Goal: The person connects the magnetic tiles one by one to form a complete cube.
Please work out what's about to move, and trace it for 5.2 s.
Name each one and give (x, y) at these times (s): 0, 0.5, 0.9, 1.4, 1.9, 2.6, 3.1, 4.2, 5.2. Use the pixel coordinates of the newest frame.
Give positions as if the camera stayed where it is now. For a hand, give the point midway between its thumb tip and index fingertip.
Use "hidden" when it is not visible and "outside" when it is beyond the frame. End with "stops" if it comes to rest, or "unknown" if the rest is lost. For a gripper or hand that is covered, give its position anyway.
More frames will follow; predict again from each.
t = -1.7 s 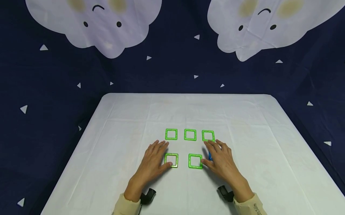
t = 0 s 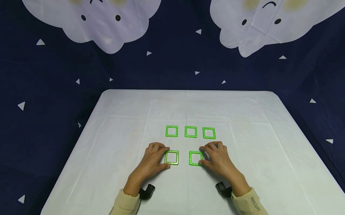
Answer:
green square magnetic tile: (172, 158) (172, 158) (172, 158) (171, 159) (171, 159) (171, 160) (171, 162) (178, 159) (189, 161)
green square magnetic tile: (196, 158) (196, 158) (196, 158) (196, 158) (197, 158) (198, 159) (198, 160) (200, 156) (199, 150)

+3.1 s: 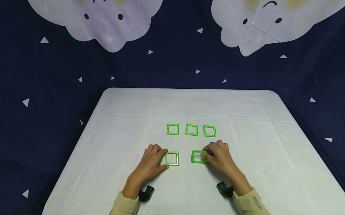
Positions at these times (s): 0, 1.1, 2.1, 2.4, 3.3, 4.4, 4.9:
green square magnetic tile: (172, 159) (179, 157) (190, 158) stops
green square magnetic tile: (199, 157) (201, 154) (199, 147) (197, 146) (191, 146) stops
left hand: (168, 160) (175, 158) (185, 159) (185, 159) (183, 159) (181, 154) (182, 148)
right hand: (203, 154) (206, 154) (205, 148) (202, 147) (195, 147) stops

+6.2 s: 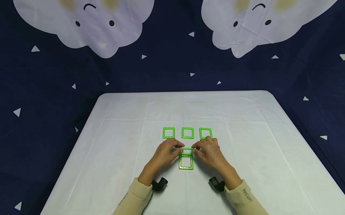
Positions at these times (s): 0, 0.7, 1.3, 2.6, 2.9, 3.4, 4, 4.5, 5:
green square magnetic tile: (187, 152) (185, 153) (183, 153) (180, 154) (180, 154) (179, 154) hidden hidden (179, 156)
left hand: (184, 149) (183, 152) (181, 154) (179, 156) stops
right hand: (193, 151) (201, 144) (208, 134) (210, 130) stops

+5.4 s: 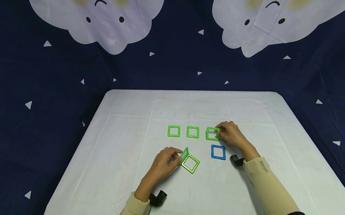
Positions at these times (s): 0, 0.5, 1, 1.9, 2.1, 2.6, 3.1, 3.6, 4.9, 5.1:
green square magnetic tile: (213, 134) (214, 134) (213, 136) (209, 138) (208, 140) (205, 144) (203, 148) (201, 151) (194, 153) (194, 153)
right hand: (218, 131) (218, 133) (218, 134) (215, 139) (213, 140) (210, 145) (209, 150) (206, 153) (198, 155) (197, 156)

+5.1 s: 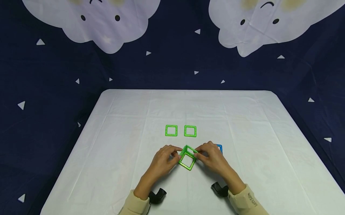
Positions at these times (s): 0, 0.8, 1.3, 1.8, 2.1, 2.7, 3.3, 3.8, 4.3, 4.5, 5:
green square magnetic tile: (183, 153) (182, 154) (182, 154) (182, 155) (183, 156) (184, 155) (184, 156) (184, 158) (184, 160) stops
left hand: (182, 154) (182, 153) (184, 153) (182, 150) (182, 148) (186, 146) (186, 146) (186, 147) (184, 149) stops
right hand: (195, 155) (195, 154) (195, 152) (195, 151) (195, 150) (196, 148) (195, 146) (197, 141) (198, 134) (198, 132) (198, 128)

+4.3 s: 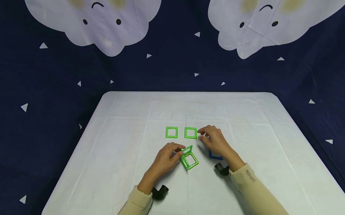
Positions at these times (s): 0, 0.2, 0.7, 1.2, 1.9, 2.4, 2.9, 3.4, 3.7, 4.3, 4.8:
right hand: (199, 135) (199, 133) (198, 130) (195, 130) (194, 131) (193, 131) (194, 131) (194, 130) (194, 131) (195, 133) (195, 135)

